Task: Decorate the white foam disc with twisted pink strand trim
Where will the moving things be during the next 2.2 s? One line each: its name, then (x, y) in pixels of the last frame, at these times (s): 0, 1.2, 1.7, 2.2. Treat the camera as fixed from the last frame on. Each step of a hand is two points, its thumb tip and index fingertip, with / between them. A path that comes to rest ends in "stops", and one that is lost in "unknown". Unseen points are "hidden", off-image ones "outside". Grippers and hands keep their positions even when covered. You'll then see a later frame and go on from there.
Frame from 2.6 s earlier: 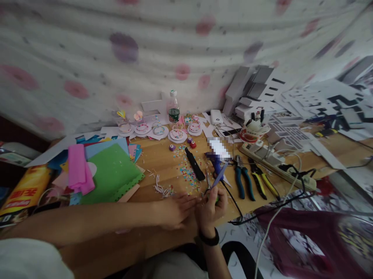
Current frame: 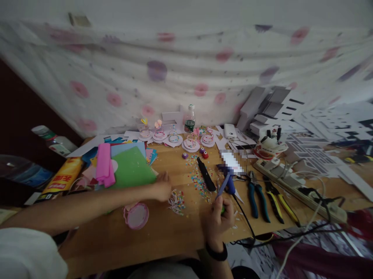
small green-handled snips: (222, 194) (210, 189) (172, 158) (170, 157)
left hand: (173, 194)/(175, 185) (189, 189)/(184, 177) (191, 185)/(182, 174) (184, 189)/(176, 179)
right hand: (220, 199)/(215, 207) (208, 190)/(206, 196) (171, 160)/(174, 156) (168, 163)/(169, 158)

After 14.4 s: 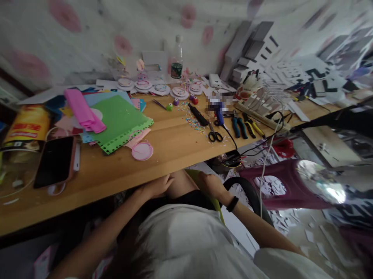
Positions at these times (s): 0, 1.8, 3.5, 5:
black-handled scissors: (214, 134) (214, 134) (214, 134) (232, 118)
left hand: (175, 181)/(176, 172) (118, 187)/(118, 182) (255, 168)/(266, 149) (240, 155)/(232, 139)
right hand: (198, 180)/(200, 177) (141, 192)/(143, 165) (276, 133)/(261, 119) (239, 120)/(243, 126)

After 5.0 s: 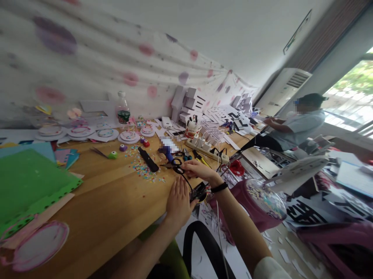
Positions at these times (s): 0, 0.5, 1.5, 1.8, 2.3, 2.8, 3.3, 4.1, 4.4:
black-handled scissors: (174, 165) (174, 166) (184, 167) (182, 167) (180, 171) (187, 175) (181, 170) (179, 169) (183, 169)
left hand: (195, 198)/(185, 181) (194, 204)/(190, 188) (162, 194)/(164, 186) (168, 203)/(169, 192) (182, 208)/(177, 191) (163, 193)/(161, 182) (159, 192)/(161, 186) (163, 193)/(162, 183) (159, 191)/(158, 183)
right hand: (179, 167)/(187, 171) (181, 166)/(185, 173) (191, 167)/(192, 173) (189, 168)/(191, 174) (188, 170)/(189, 175) (192, 166)/(197, 175) (188, 162)/(191, 170) (184, 163)/(187, 169) (188, 163)/(192, 171)

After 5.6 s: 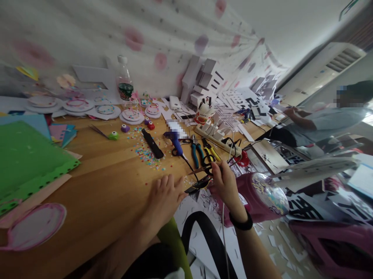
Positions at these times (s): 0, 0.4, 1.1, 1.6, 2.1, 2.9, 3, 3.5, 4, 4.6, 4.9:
black-handled scissors: (205, 168) (194, 165) (195, 163) (187, 163) (192, 166) (218, 176) (208, 180) (233, 196) (319, 243) (297, 248) (276, 240)
left hand: (184, 192)/(183, 178) (187, 199)/(186, 184) (179, 193)/(176, 178) (183, 200)/(185, 186) (172, 185)/(172, 172) (188, 191)/(193, 185) (190, 190)/(195, 186) (207, 209)/(206, 214) (234, 202)/(236, 202) (200, 206)/(202, 192) (203, 211)/(211, 207)
right hand: (212, 164)/(215, 171) (202, 160)/(205, 168) (204, 158)/(206, 167) (195, 157)/(197, 164) (199, 161)/(203, 169) (216, 160)/(219, 165) (203, 165)/(207, 165) (217, 178)/(218, 181) (304, 200)/(298, 204) (282, 208)/(278, 215) (263, 204)/(260, 211)

